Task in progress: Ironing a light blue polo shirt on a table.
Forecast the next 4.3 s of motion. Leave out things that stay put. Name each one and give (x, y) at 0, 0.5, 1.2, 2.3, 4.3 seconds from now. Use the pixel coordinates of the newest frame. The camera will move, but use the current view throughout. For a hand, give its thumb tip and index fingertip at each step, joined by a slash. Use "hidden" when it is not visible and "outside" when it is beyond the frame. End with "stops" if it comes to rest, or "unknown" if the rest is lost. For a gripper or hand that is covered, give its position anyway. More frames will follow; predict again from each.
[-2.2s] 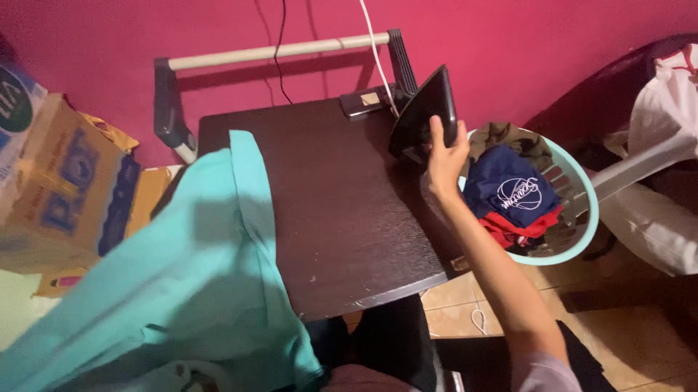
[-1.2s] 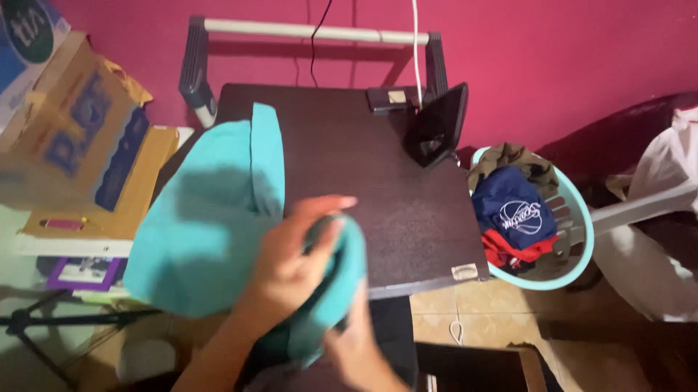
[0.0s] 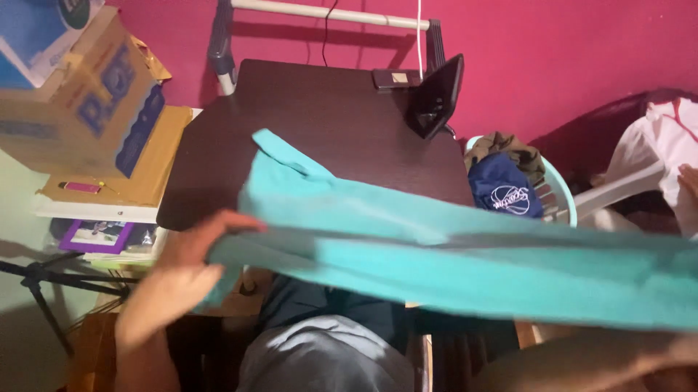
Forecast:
light blue polo shirt: (436, 250) (365, 291) (325, 218) (318, 208) (320, 224)
black clothes iron: (436, 99) (436, 99) (436, 99) (436, 99) (637, 111)
left hand: (240, 256)/(260, 233) (101, 226)/(102, 187) (200, 158)/(197, 152) (236, 172)/(214, 151) (423, 161)/(439, 148)

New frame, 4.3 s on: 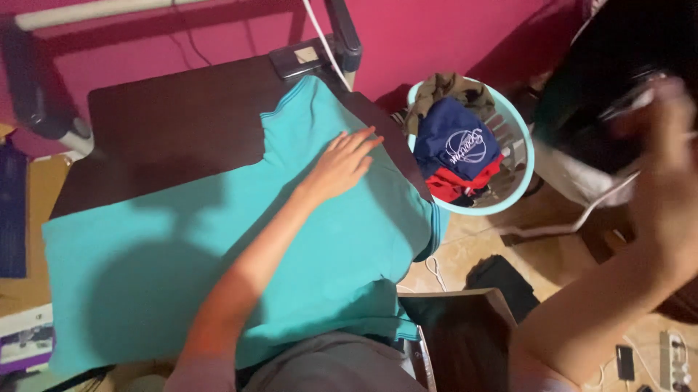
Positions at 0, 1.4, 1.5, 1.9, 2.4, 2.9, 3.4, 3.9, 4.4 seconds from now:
light blue polo shirt: (273, 267) (249, 245) stops
black clothes iron: (611, 93) (360, 179) (361, 178) (361, 178) (346, 178) (360, 182) (357, 179) (368, 180) (375, 185)
left hand: (365, 161)/(379, 140) (231, 194)/(212, 165) (196, 219)/(161, 197) (157, 224)/(123, 209) (118, 221)/(83, 203) stops
right hand: (616, 94)/(662, 51) (348, 182)/(359, 162) (345, 175)/(356, 156) (345, 176)/(357, 155) (330, 184)/(343, 159) (349, 184)/(359, 156) (344, 183)/(363, 162) (352, 193)/(367, 166) (359, 200)/(371, 169)

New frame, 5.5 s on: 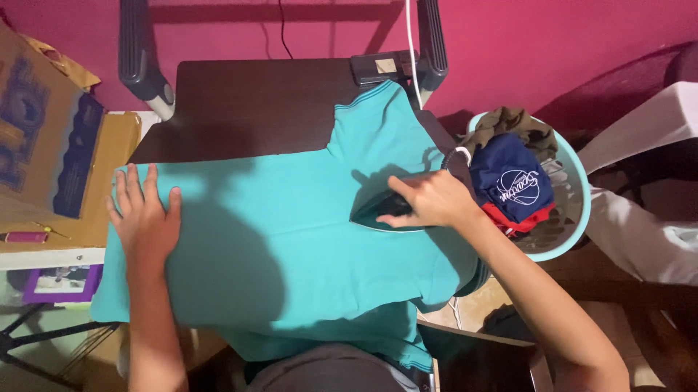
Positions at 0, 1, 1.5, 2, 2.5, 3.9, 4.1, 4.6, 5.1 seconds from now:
black clothes iron: (398, 207) (422, 252) (589, 270) (424, 247) (419, 221) (404, 218) (412, 218) (435, 239) (453, 239)
left hand: (175, 191)/(151, 167) (174, 189)/(151, 166) (190, 169)/(186, 149) (430, 167)/(443, 157) (419, 160)/(437, 144) (420, 150)/(427, 143) (430, 211)/(418, 181) (445, 232)/(456, 198) (464, 234)/(477, 207)
right hand: (380, 217)/(398, 181) (436, 213)/(442, 197) (642, 255)/(662, 235) (447, 218)/(451, 199) (438, 198)/(442, 181) (462, 206)/(474, 183) (462, 232)/(461, 219) (470, 230)/(470, 217) (483, 234)/(479, 238)

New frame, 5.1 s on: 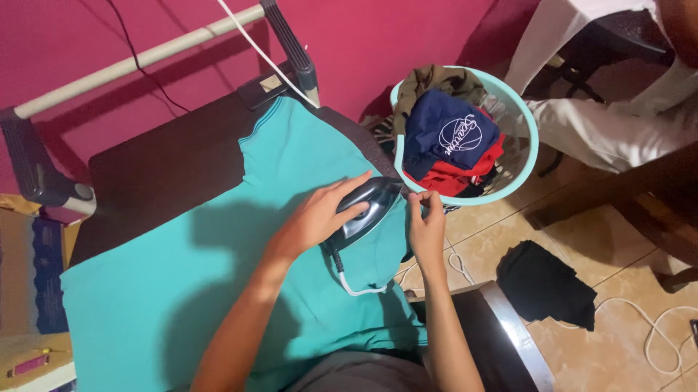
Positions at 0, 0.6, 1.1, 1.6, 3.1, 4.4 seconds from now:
black clothes iron: (362, 213) (357, 220) (354, 225) (338, 222) (321, 214) (346, 241)
left hand: (366, 205)/(374, 175) (362, 215)/(371, 184) (359, 220)/(369, 188) (345, 214)/(349, 181) (329, 203)/(325, 173) (355, 236)/(358, 202)
right hand: (412, 195)/(413, 200) (418, 196)/(418, 200) (407, 217)/(419, 207) (403, 218)/(397, 190) (385, 196)/(380, 177) (395, 192)/(388, 175)

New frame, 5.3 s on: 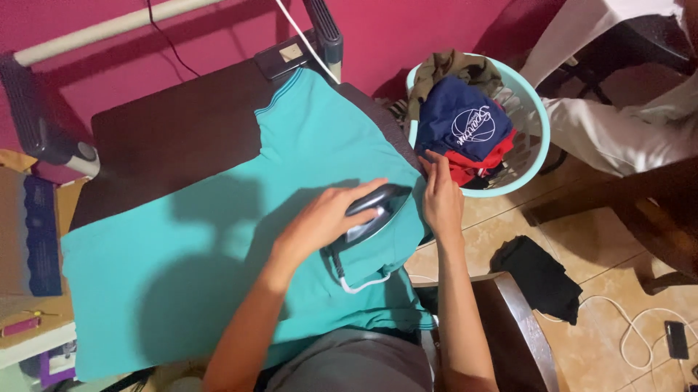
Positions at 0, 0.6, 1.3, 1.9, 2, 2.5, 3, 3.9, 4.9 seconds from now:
light blue polo shirt: (251, 256) (259, 256) (268, 248) (268, 246) (272, 242) (271, 242) (253, 256) stops
black clothes iron: (368, 216) (355, 224) (315, 201) (352, 185) (357, 180) (298, 220) (299, 218) (273, 241) (309, 249)
left hand: (376, 219)/(386, 182) (369, 223)/(375, 187) (325, 192)/(320, 160) (368, 178)/(369, 145) (374, 176)/(373, 142) (322, 208)/(301, 175) (233, 210)/(208, 192) (216, 217)/(198, 194) (258, 190)/(265, 169)
right hand: (434, 169)/(424, 155) (431, 172)/(422, 160) (431, 171)/(420, 160) (433, 171)/(422, 159) (434, 170)/(423, 157) (431, 170)/(423, 161) (292, 197)/(319, 163) (258, 236)/(253, 216) (299, 244)/(293, 216)

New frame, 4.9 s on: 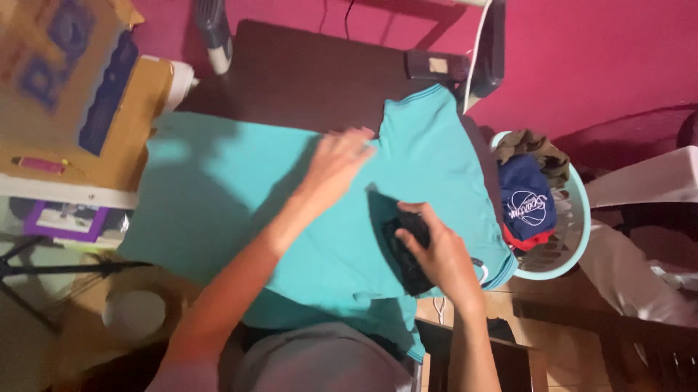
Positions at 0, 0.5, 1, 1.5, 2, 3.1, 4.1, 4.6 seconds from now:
light blue polo shirt: (322, 218) (324, 209) (327, 202) (338, 207) (330, 204) (325, 206) stops
black clothes iron: (404, 243) (492, 229) (584, 273) (491, 224) (471, 213) (468, 194) (492, 196) (492, 193)
left hand: (353, 164)/(370, 150) (404, 154)/(417, 132) (475, 188)/(493, 173) (389, 148)/(401, 134) (291, 131)/(285, 101) (267, 132)/(260, 102) (239, 132)/(224, 101) (242, 131)/(226, 105)
right hand: (398, 234)/(402, 207) (504, 223)/(523, 202) (610, 285)/(650, 284) (498, 209)/(507, 191) (479, 196)/(490, 179) (471, 175)/(482, 158) (502, 171)/(513, 160) (498, 172)/(515, 159)

